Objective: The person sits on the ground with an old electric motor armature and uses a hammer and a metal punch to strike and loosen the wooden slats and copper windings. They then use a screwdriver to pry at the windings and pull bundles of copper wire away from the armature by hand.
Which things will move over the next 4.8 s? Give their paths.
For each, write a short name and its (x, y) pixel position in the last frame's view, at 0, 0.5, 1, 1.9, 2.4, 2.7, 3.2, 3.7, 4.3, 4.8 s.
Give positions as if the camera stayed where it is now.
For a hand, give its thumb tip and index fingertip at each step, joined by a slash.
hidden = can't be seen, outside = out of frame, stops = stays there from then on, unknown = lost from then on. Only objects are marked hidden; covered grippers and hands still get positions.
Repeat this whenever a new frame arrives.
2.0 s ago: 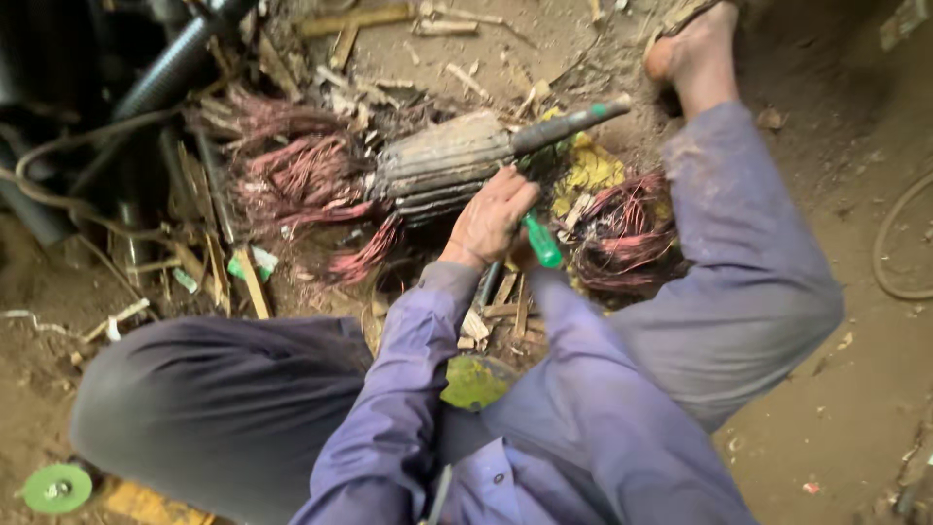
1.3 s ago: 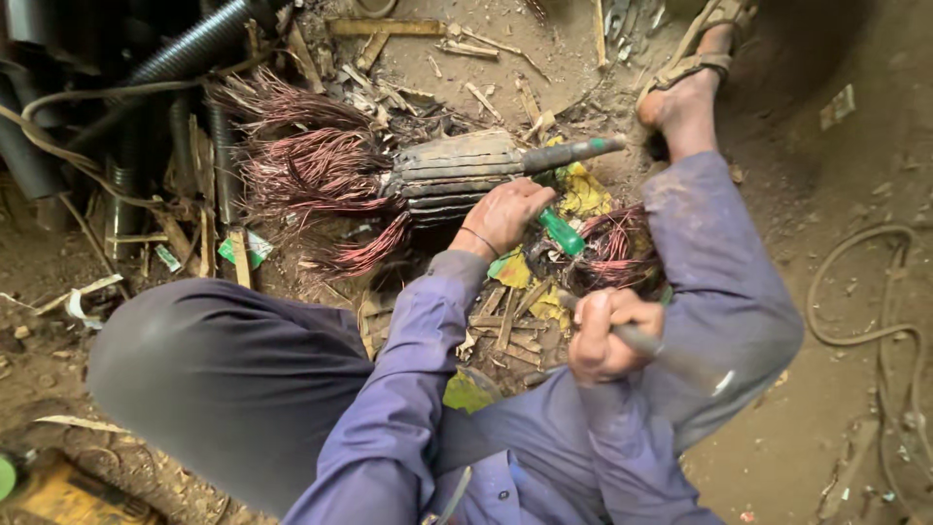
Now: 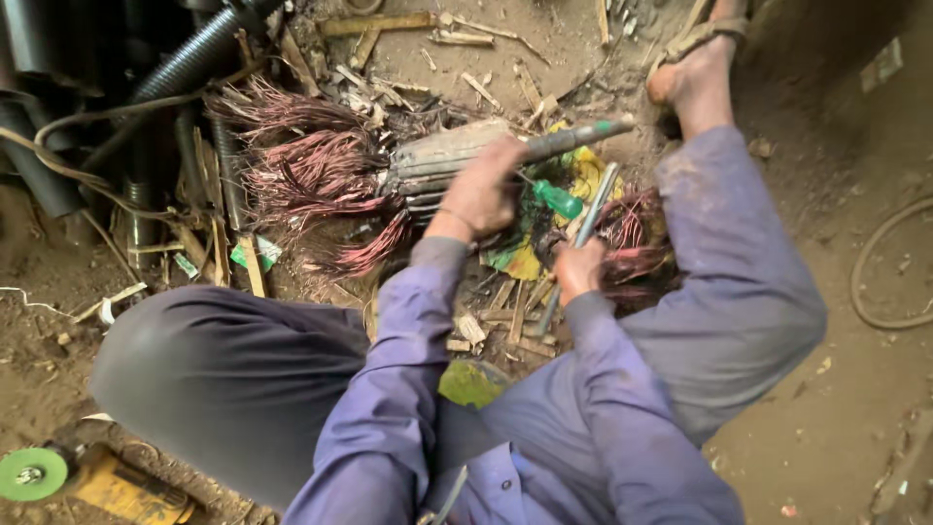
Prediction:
green-handled screwdriver: (542, 191) (552, 192) (542, 66) (681, 121) (734, 128) (739, 133) (706, 138) (760, 154) (746, 151) (730, 157)
dark metal striking rod: (580, 241) (531, 243) stops
left hand: (504, 180)/(520, 147) (467, 156)/(439, 137) (468, 163)/(441, 145) (499, 176)/(492, 155) (506, 168)/(504, 160) (497, 169)/(492, 161) (489, 179)/(473, 175) (350, 176)/(366, 154) (403, 175)/(398, 181) (400, 192)/(387, 190)
right hand: (553, 231)/(560, 231) (545, 171)/(557, 164) outside/(541, 21) (652, 73)/(666, 113) (711, 87)/(712, 121) (714, 93)/(714, 132) (682, 102)/(678, 133) (739, 109)/(738, 149) (714, 105)/(716, 146) (690, 125)/(697, 155)

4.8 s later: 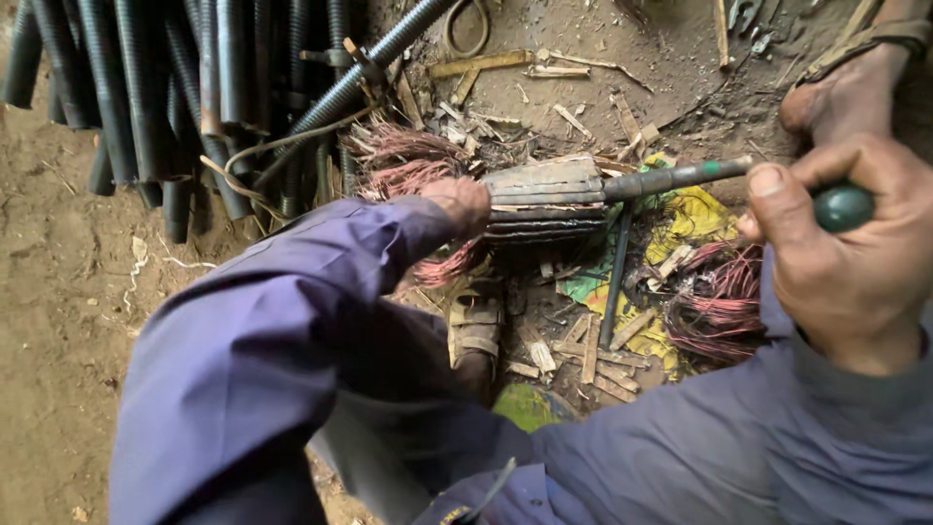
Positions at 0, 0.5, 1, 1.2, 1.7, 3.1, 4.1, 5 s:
motor armature with copper windings: (536, 200) (536, 200) (536, 200) (536, 200) (518, 198) (521, 197) (535, 198) (540, 199)
green-handled screwdriver: (824, 211) (829, 202) (767, 213) (718, 201) (734, 191) (729, 178) (626, 214) (635, 162)
left hand: (487, 216)/(477, 212) (458, 225)/(449, 228) (441, 214)/(430, 214) (456, 218)/(445, 216) (566, 214)/(569, 211) (521, 230)/(523, 218) (490, 189)/(479, 162) (495, 198)/(484, 168)
right hand: (766, 171)/(781, 205) (775, 181)/(785, 210) (774, 186)/(773, 204) (725, 160)/(724, 170) (754, 137)/(759, 143) (733, 133)/(737, 125) (637, 222)/(644, 208) (641, 138)/(647, 133)

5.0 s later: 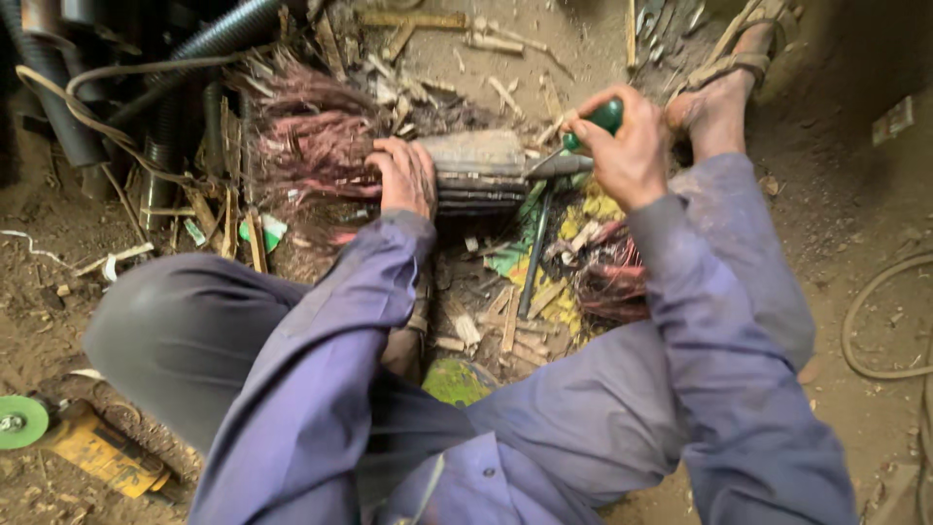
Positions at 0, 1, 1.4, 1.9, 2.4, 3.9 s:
green-handled screwdriver: (573, 140) (572, 232) (580, 237) (583, 238) (582, 233) (575, 241)
right hand: (580, 118)/(585, 114) (582, 231)/(589, 238) (591, 240)/(589, 230) (593, 236)/(593, 229) (595, 230)/(593, 230) (591, 239)/(577, 226)

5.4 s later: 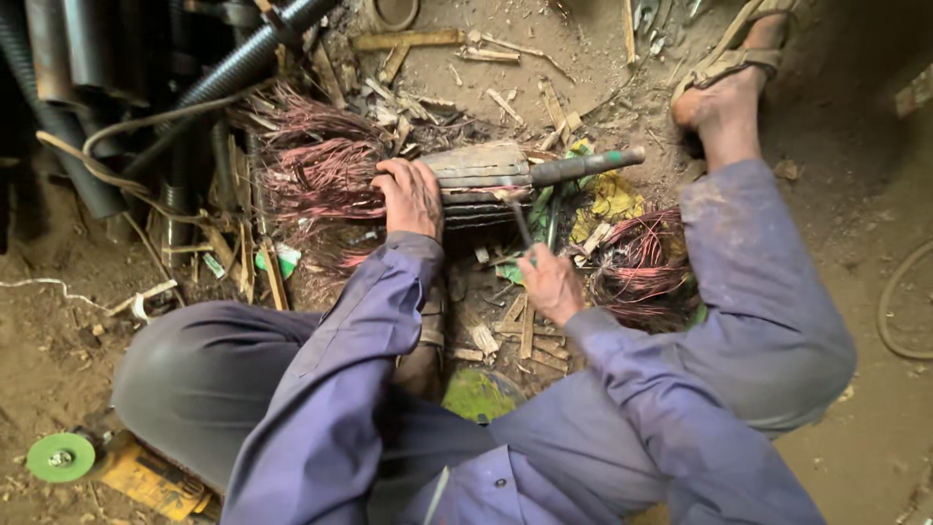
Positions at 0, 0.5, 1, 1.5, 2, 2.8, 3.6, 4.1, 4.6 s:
green-handled screwdriver: (531, 254) (535, 242) (673, 232) (678, 242) (670, 246) (668, 269) (627, 245) (644, 253) (586, 252)
left hand: (422, 186)/(408, 156) (430, 186)/(420, 154) (498, 177)/(504, 177) (361, 155)/(369, 160) (476, 192)/(468, 187) (336, 178)/(338, 193) (501, 189)/(503, 180) (391, 118)/(396, 130) (426, 182)/(427, 146)
right hand: (524, 257)/(532, 260) (524, 253)/(537, 256) (642, 239)/(641, 235) (647, 251)/(646, 245) (639, 254)/(638, 245) (639, 282)/(638, 263) (615, 257)/(619, 235) (629, 267)/(634, 243) (588, 265)/(587, 247)

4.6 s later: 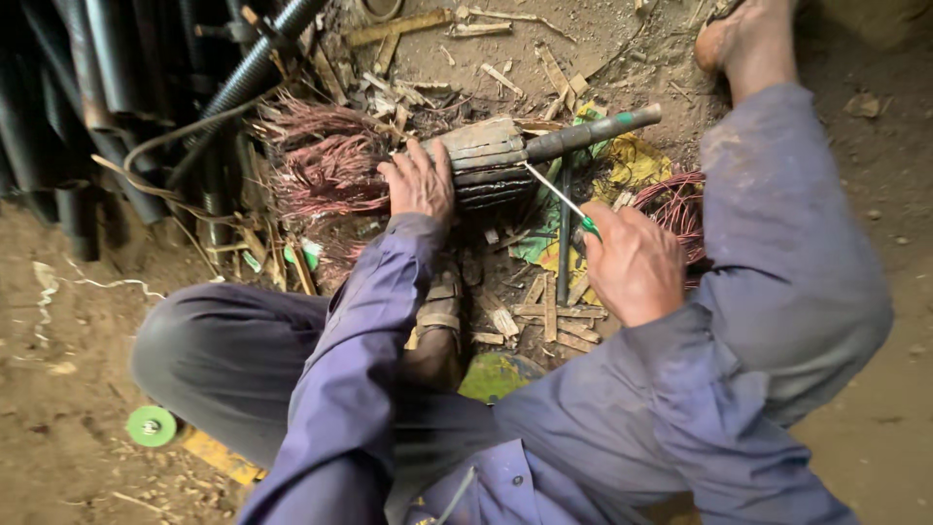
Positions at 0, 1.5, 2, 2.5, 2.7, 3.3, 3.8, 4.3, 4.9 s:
green-handled screwdriver: (586, 222) (593, 141) (618, 123) (585, 148) (580, 146) (575, 149) (564, 162) (571, 147) (630, 113)
left hand: (434, 168)/(433, 132) (457, 165)/(447, 133) (457, 174)/(447, 143) (460, 174)/(449, 144) (461, 175)/(451, 144) (459, 178)/(449, 147) (457, 164)/(442, 132) (452, 166)/(439, 133) (526, 177)/(524, 166)
right hand: (589, 236)/(587, 216) (611, 142)/(590, 134) (612, 127)/(593, 123) (574, 141)/(590, 142) (567, 137)/(584, 139) (569, 144)/(606, 138) (565, 160)/(607, 146) (569, 136)/(613, 132) (643, 114)/(688, 135)

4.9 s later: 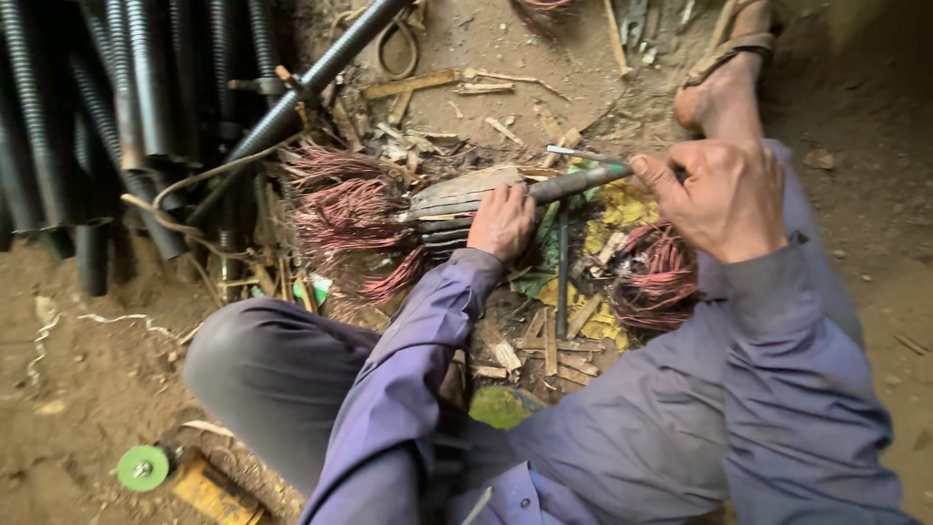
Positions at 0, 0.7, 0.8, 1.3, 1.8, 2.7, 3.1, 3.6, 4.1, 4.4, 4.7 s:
green-handled screwdriver: (624, 163) (629, 175) (627, 172) (613, 195) (633, 200) (605, 207) (603, 208) (599, 211) (620, 207) (604, 211) (610, 209)
left hand: (525, 218)/(524, 207) (501, 224)/(511, 215) (485, 213)/(497, 207) (469, 190)/(465, 208) (394, 226)/(397, 228) (420, 245)/(417, 236) (442, 232)/(447, 222) (437, 239)/(441, 239) (382, 250)/(398, 242) (452, 240)/(455, 219) (465, 234)/(467, 218)
right hand: (636, 165)/(675, 183) (635, 171)/(671, 175) (633, 169)/(667, 178) (622, 192)/(661, 197) (641, 195)/(672, 200) (616, 204)/(669, 219) (609, 206)/(657, 215) (608, 212)/(664, 224) (625, 209)/(678, 220) (612, 214)/(671, 225) (617, 210)/(667, 219)

